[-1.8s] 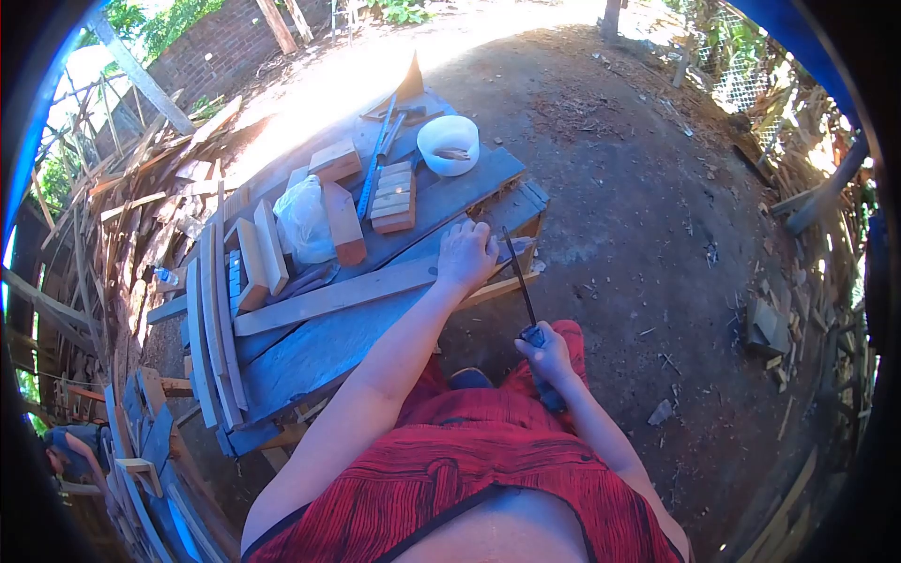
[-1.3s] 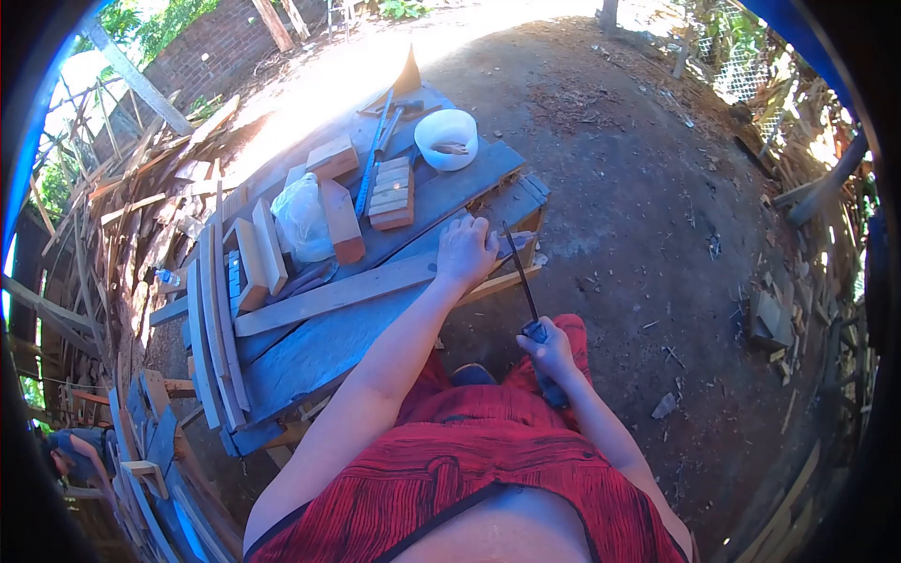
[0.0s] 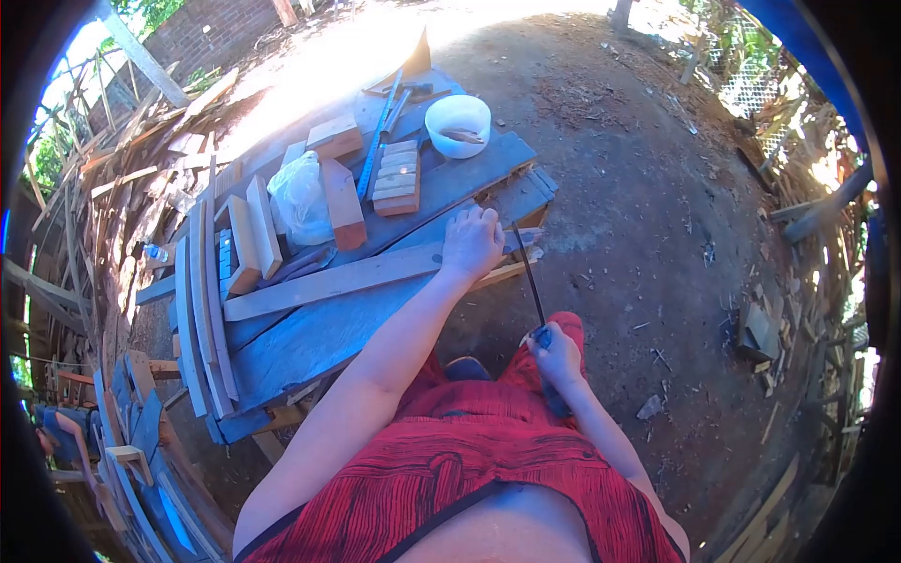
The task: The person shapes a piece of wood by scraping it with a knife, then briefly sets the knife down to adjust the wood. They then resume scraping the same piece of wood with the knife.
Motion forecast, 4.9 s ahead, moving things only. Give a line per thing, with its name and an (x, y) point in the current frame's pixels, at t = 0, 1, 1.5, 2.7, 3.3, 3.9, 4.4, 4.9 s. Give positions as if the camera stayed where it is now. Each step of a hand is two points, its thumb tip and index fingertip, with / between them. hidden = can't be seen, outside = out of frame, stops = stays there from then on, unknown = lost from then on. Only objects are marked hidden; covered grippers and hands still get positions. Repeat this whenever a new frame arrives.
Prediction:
narrow saw-like knife with blue handle: (542, 321) (551, 319) (542, 297) (559, 328) (564, 322) (580, 324) (560, 274) (537, 263)
long wooden plank with pointed end: (380, 269) (380, 281) (368, 280) (351, 294) (368, 246) (381, 268) (390, 268) (396, 265)
left hand: (498, 227)/(490, 226) (495, 224)/(488, 221) (492, 227)/(487, 224) (356, 310)/(341, 285) (344, 264)/(356, 235) (394, 288)/(378, 249) (491, 217)/(480, 207) (496, 215)/(483, 210)
right hand: (530, 339)/(541, 336) (543, 341)/(554, 333) (537, 322)/(546, 314) (545, 341)/(546, 342) (549, 341)/(551, 344) (562, 331)/(568, 331) (548, 286)/(566, 273) (533, 274)/(545, 265)

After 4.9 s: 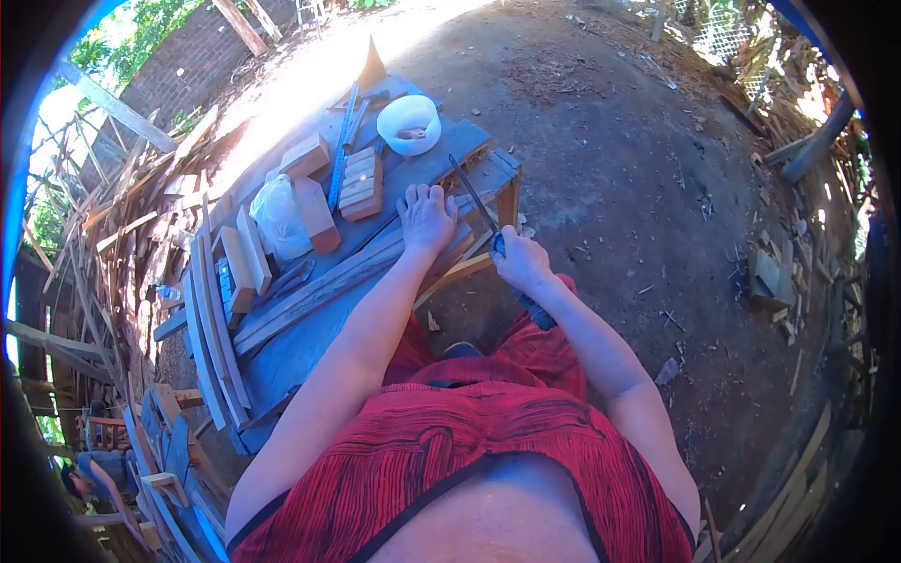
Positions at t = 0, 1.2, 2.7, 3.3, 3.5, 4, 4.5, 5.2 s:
narrow saw-like knife with blue handle: (498, 239) (498, 247) (500, 262) (494, 249) (492, 244) (486, 234) stops
right hand: (496, 250)/(507, 240) (498, 263)/(509, 252) (498, 275)/(508, 267) (495, 265)/(503, 258) (493, 263)/(502, 256) (487, 251)/(497, 243) stops

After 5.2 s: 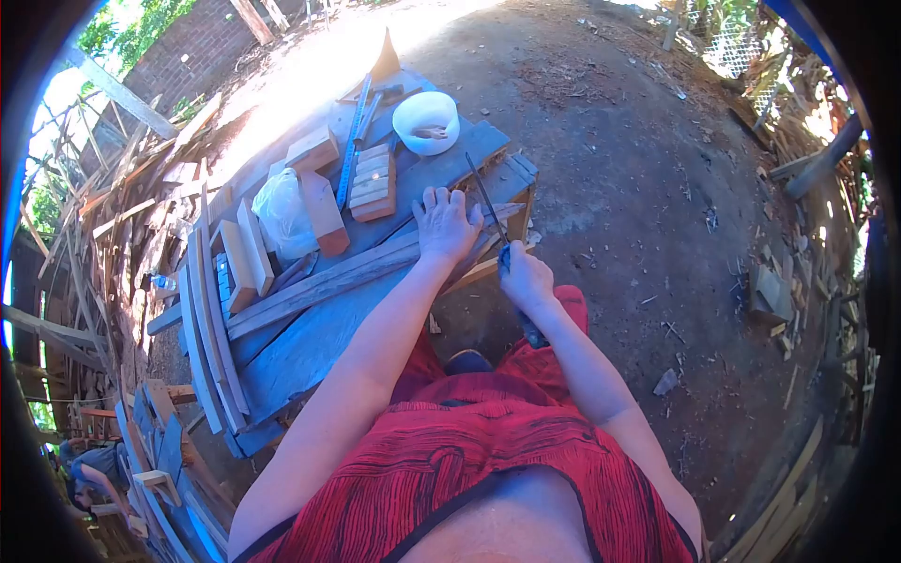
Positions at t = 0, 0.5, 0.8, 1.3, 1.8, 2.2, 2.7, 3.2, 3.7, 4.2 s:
narrow saw-like knife with blue handle: (505, 243) (509, 253) (512, 265) (508, 249) (516, 278) (520, 289) (509, 262) (521, 286) (526, 301) (522, 285)
right hand: (503, 262)/(516, 256) (506, 270)/(517, 264) (508, 283)/(520, 278) (504, 266)/(517, 259) (511, 296)/(525, 292) (513, 305)/(527, 300) (504, 279)/(518, 273) (516, 304)/(529, 298) (521, 319)/(533, 313) (516, 303)/(529, 297)

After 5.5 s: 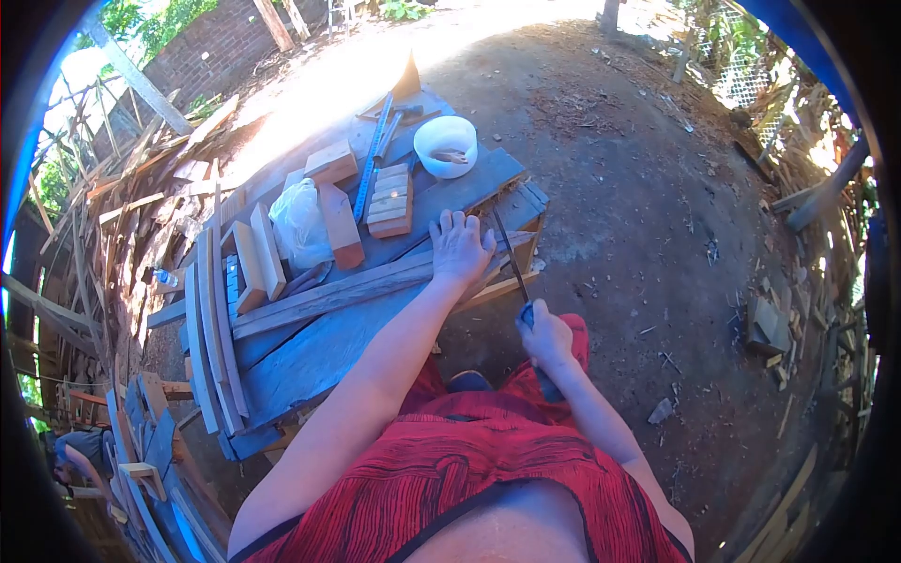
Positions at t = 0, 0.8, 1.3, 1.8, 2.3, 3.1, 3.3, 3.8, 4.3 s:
narrow saw-like knife with blue handle: (527, 301) (526, 307) (523, 306) (524, 302) (529, 303) (519, 276) (536, 323) (534, 318) (525, 291)
right hand: (520, 320)/(535, 315) (518, 325)/(534, 320) (512, 324)/(528, 321) (516, 319)/(531, 315) (524, 319)/(537, 315) (515, 293)/(528, 286) (528, 335)/(539, 329) (527, 333)/(540, 327) (518, 311)/(532, 305)

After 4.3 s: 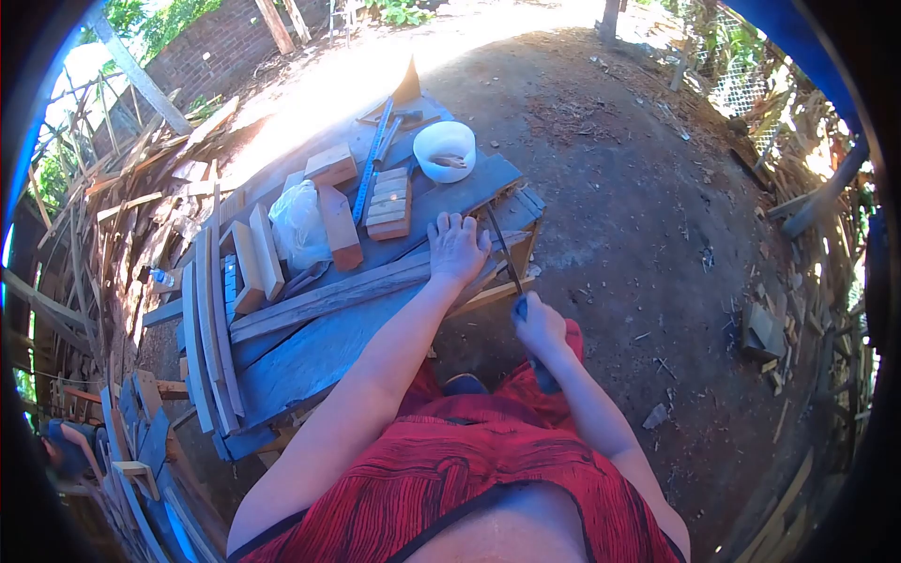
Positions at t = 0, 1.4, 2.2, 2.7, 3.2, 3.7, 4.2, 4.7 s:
narrow saw-like knife with blue handle: (521, 294) (524, 321) stops
right hand: (514, 313)/(528, 308) (513, 342)/(530, 336) (513, 344)/(533, 336) (511, 343)/(530, 335) stops

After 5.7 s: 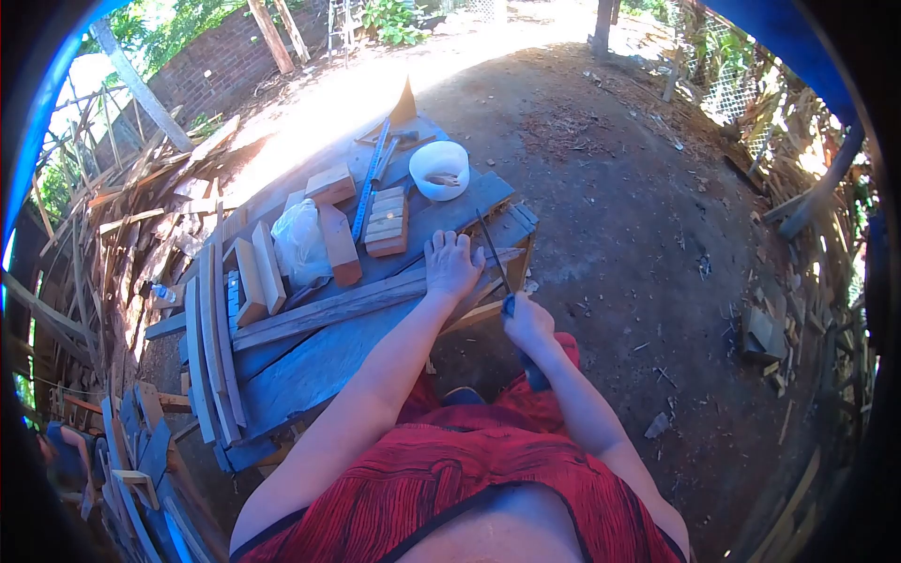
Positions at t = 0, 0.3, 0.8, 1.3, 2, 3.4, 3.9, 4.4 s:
narrow saw-like knife with blue handle: (510, 294) (525, 334) (530, 342) (529, 341) (520, 316) (517, 311) (509, 298) (504, 283)
right hand: (504, 312)/(517, 306) (519, 353)/(532, 346) (526, 360)/(537, 354) (527, 354)/(537, 347) (517, 331)/(526, 324) (515, 330)/(525, 322) (513, 316)/(520, 309) (507, 299)/(513, 292)

